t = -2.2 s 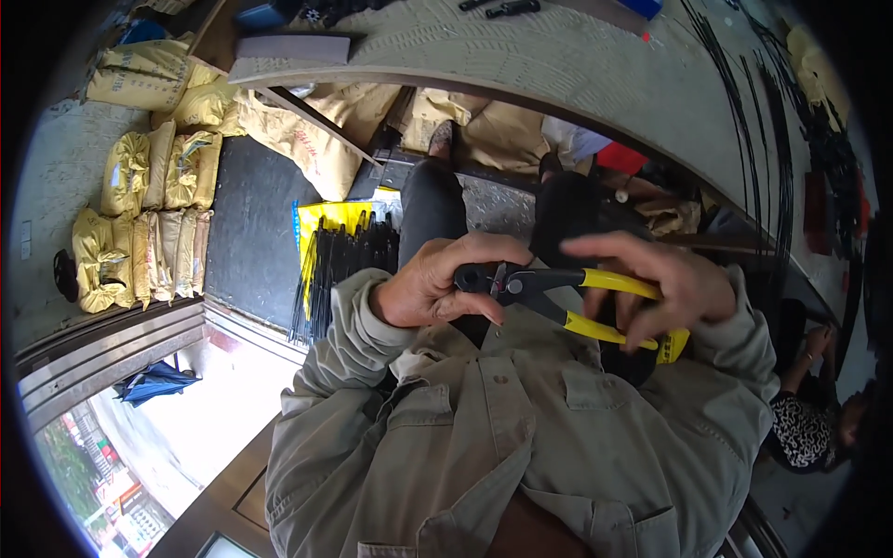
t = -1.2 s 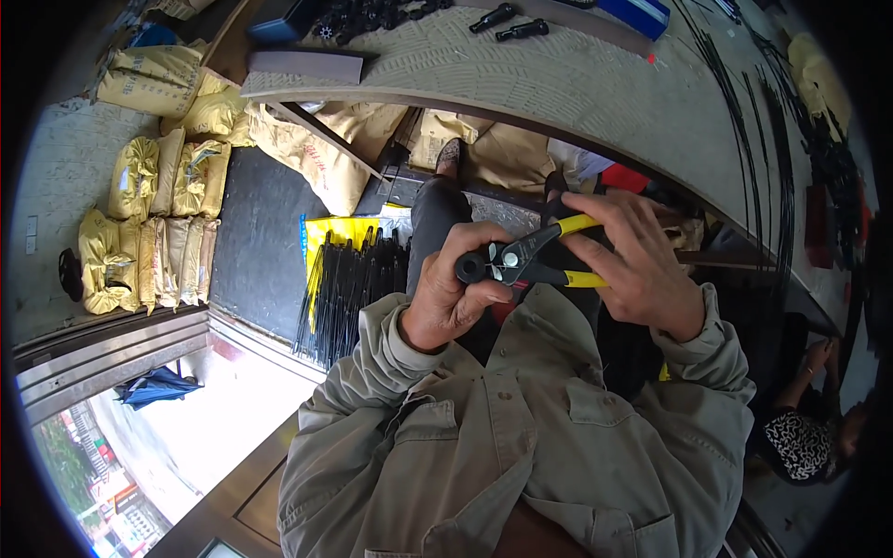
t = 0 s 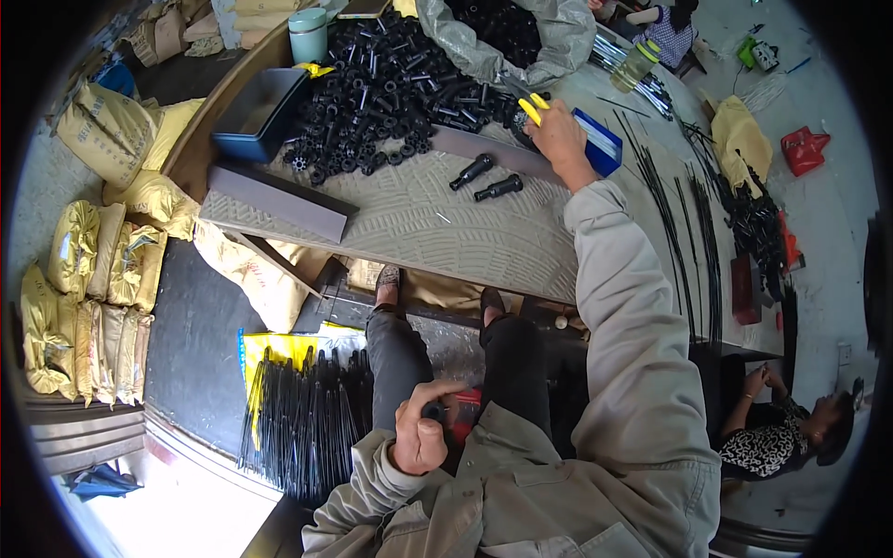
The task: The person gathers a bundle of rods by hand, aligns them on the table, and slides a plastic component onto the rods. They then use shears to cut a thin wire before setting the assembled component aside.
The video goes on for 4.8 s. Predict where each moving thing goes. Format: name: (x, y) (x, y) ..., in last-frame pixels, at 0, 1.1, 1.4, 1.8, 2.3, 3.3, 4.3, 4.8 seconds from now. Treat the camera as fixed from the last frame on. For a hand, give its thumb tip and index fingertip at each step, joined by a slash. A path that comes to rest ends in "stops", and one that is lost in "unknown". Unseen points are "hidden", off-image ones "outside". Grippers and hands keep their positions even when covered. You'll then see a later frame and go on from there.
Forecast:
yellow-handled cutting pliers: (530, 103) (583, 140) (553, 333) (483, 382) (570, 393) (511, 427) (524, 423) (569, 450)
black plastic runner with attached ribs: (434, 413) (431, 422) (478, 419) (470, 446) (494, 446) (409, 446) (458, 449) (474, 463)
left hand: (429, 426)/(455, 382) (418, 435)/(451, 393) (461, 432)/(494, 391) (453, 467)/(478, 411) (487, 465)/(503, 416) (381, 463)/(433, 420) (456, 479)/(473, 406) (461, 486)/(494, 434)
right hand: (529, 126)/(537, 120) (553, 162)/(549, 159) (511, 402)/(500, 398) (512, 425)/(525, 409) (512, 451)/(518, 444) (529, 414)/(520, 407) (551, 412)/(544, 400) (598, 450)/(580, 441)

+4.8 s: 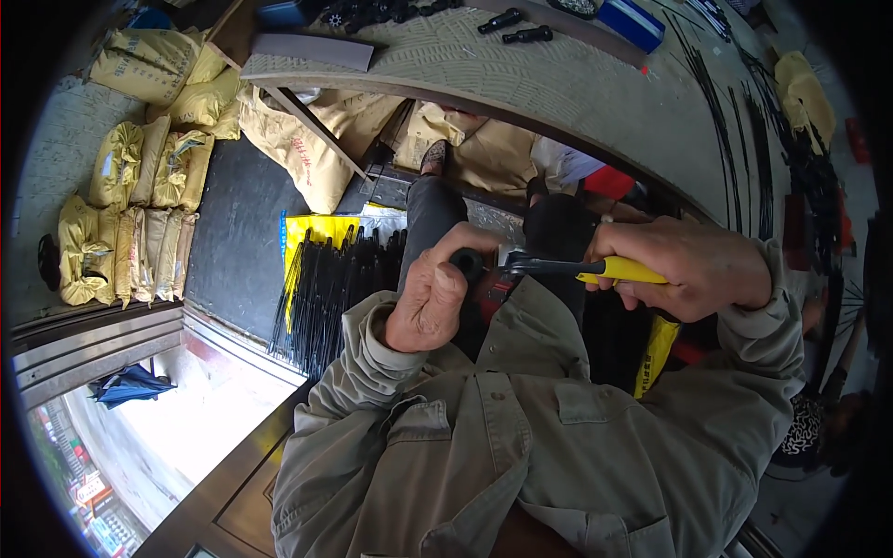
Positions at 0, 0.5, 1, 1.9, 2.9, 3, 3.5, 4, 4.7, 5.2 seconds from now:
yellow-handled cutting pliers: (586, 268) (491, 230) (662, 114) (722, 138) stops
black plastic runner with attached ribs: (467, 262) (404, 234) (233, 284) hidden hidden hidden hidden hidden hidden hidden
bundle of thin black rods: (762, 160) hidden hidden (751, 164) (805, 157) (805, 149) (835, 126) (803, 86) (729, 31) (706, 29)
left hand: (442, 275)/(500, 242) (354, 260)/(395, 189) (225, 299)/(204, 261) (467, 253)/(462, 215) (471, 250)/(467, 235) (470, 251)/(466, 236) (466, 247)/(464, 235) (526, 217)/(526, 209) (710, 22)/(676, 28) outside/(665, 5)
right hand: (623, 294)/(603, 276) (590, 229)/(576, 204) (694, 147)/(704, 130) (734, 187)/(747, 187) (797, 172)/(800, 183) (798, 166)/(802, 177) (828, 111)/(829, 121) (776, 80)/(771, 81) (665, 86)/(676, 79) (671, 65)/(632, 62)

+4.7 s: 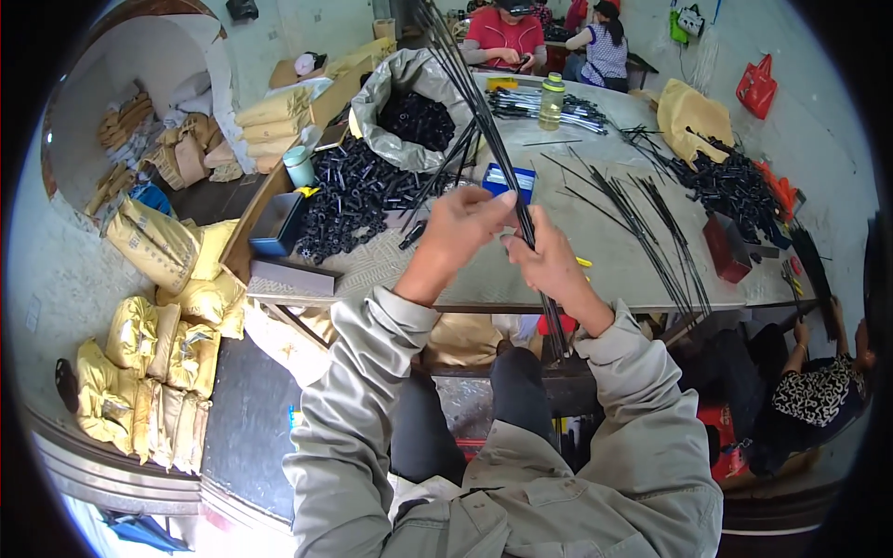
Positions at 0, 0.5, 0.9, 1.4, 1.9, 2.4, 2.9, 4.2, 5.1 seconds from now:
bundle of thin black rods: (509, 188) (477, 213) (479, 220) (499, 197) (479, 214) (466, 206) (480, 211) (484, 210) (618, 184)
left hand: (507, 184)/(501, 197) (471, 169)/(483, 189) (464, 166)/(477, 184) (475, 153)/(497, 176) (475, 167)/(482, 182) (387, 130)/(408, 140) (472, 161)/(488, 165) (470, 174)/(488, 173) (444, 277)/(454, 260)
right hand: (512, 244)/(520, 232) (493, 236)/(472, 248) (502, 211)/(486, 228) (525, 197)/(506, 223) (495, 221)/(488, 229) (550, 178)/(534, 192) (496, 214)/(483, 233) (487, 236)/(482, 234) (616, 187)/(594, 172)

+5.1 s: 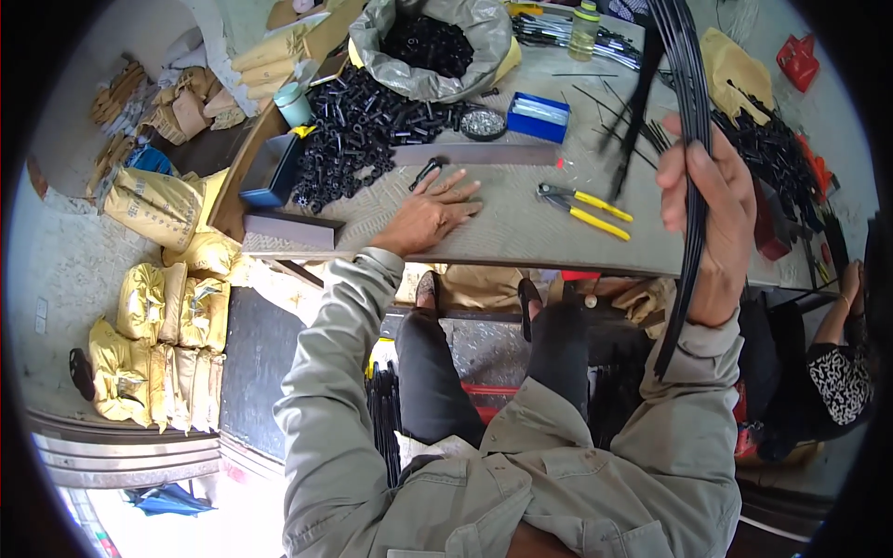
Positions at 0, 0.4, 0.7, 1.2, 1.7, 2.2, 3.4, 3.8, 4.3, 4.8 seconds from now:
bundle of thin black rods: (694, 139) (639, 144) (539, 166) (533, 159) (468, 228) (476, 229) stops
left hand: (461, 223)/(472, 203) (466, 165)/(460, 121) (521, 112)/(523, 83) (497, 179)/(508, 165) (438, 259)/(449, 185) (488, 274)/(497, 214) (466, 239)/(490, 205) unknown
right hand: (693, 144)/(660, 118) (642, 155)/(613, 139) (566, 202)/(532, 197) (565, 250)/(539, 239) (473, 307)/(464, 304) (522, 281)/(515, 267) (512, 142)/(506, 140) (510, 138)/(503, 138) stops

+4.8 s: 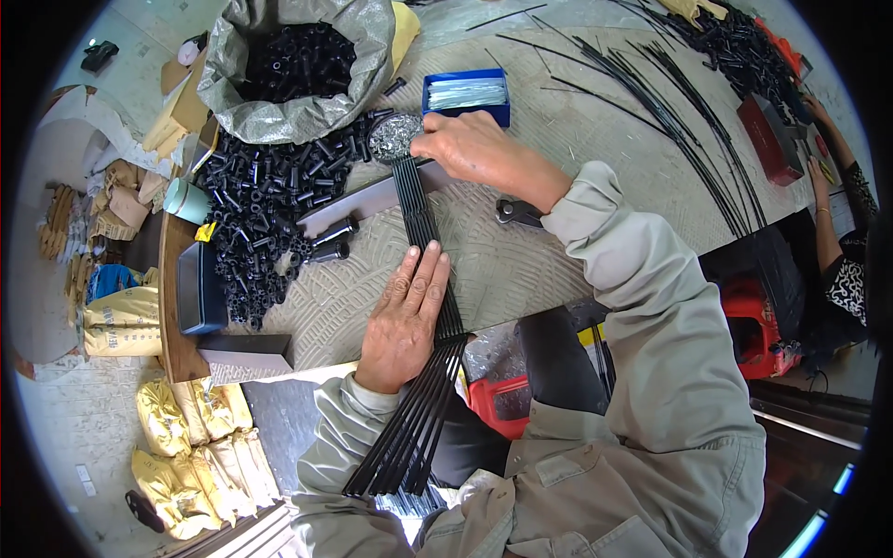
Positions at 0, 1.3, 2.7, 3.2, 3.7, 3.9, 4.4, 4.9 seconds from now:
bundle of thin black rods: (440, 300) (447, 312) (448, 314) (447, 317) (449, 316) (448, 314) (445, 310) (446, 286)
short thin silver wire: hidden (456, 90) (424, 162) (416, 165) (409, 167) (407, 165) (401, 158) (401, 158)
left hand: (429, 309)/(445, 260) (474, 349)/(453, 271) (484, 355)/(453, 274) stops
right hand: (435, 152)/(428, 154) (465, 85)/(465, 82) (443, 151)/(435, 153) (432, 155)/(432, 149) (427, 152)/(414, 145) (434, 149)/(420, 141) (435, 113)/(437, 109) (470, 76)/(469, 75)

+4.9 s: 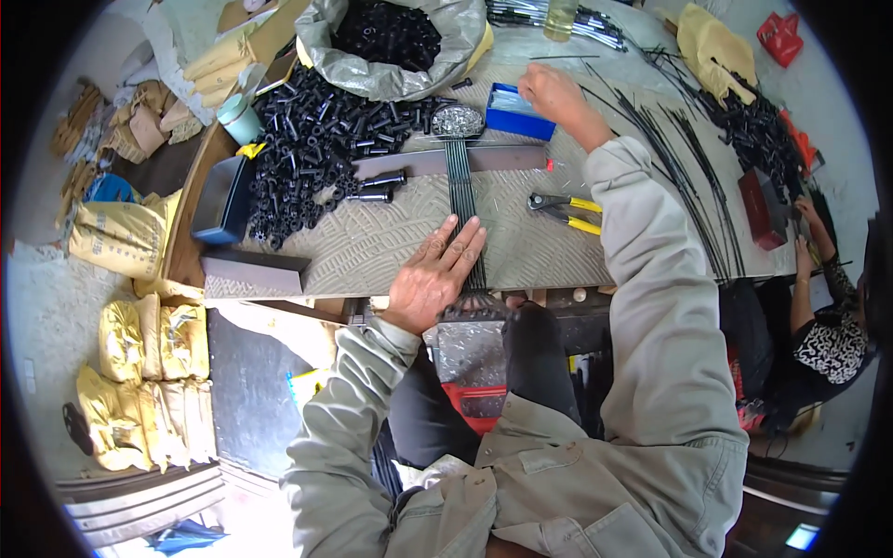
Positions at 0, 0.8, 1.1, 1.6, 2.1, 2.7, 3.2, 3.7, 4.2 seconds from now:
bundle of thin black rods: (469, 251) (472, 249) (471, 246) (470, 241) (467, 255) (492, 298) (478, 278) (498, 300) (495, 296)
short thin silver wire: hidden (525, 99) (527, 97) hidden hidden (510, 258) (496, 282) (535, 249) (528, 269)
right hand: (525, 96)/(525, 94) (533, 98)/(533, 97) (529, 88)/(529, 88) (532, 101)/(530, 94) (553, 130)/(549, 127) (569, 270)/(552, 260) (539, 282)/(523, 276) (577, 263)/(566, 252) (598, 258)/(571, 257)

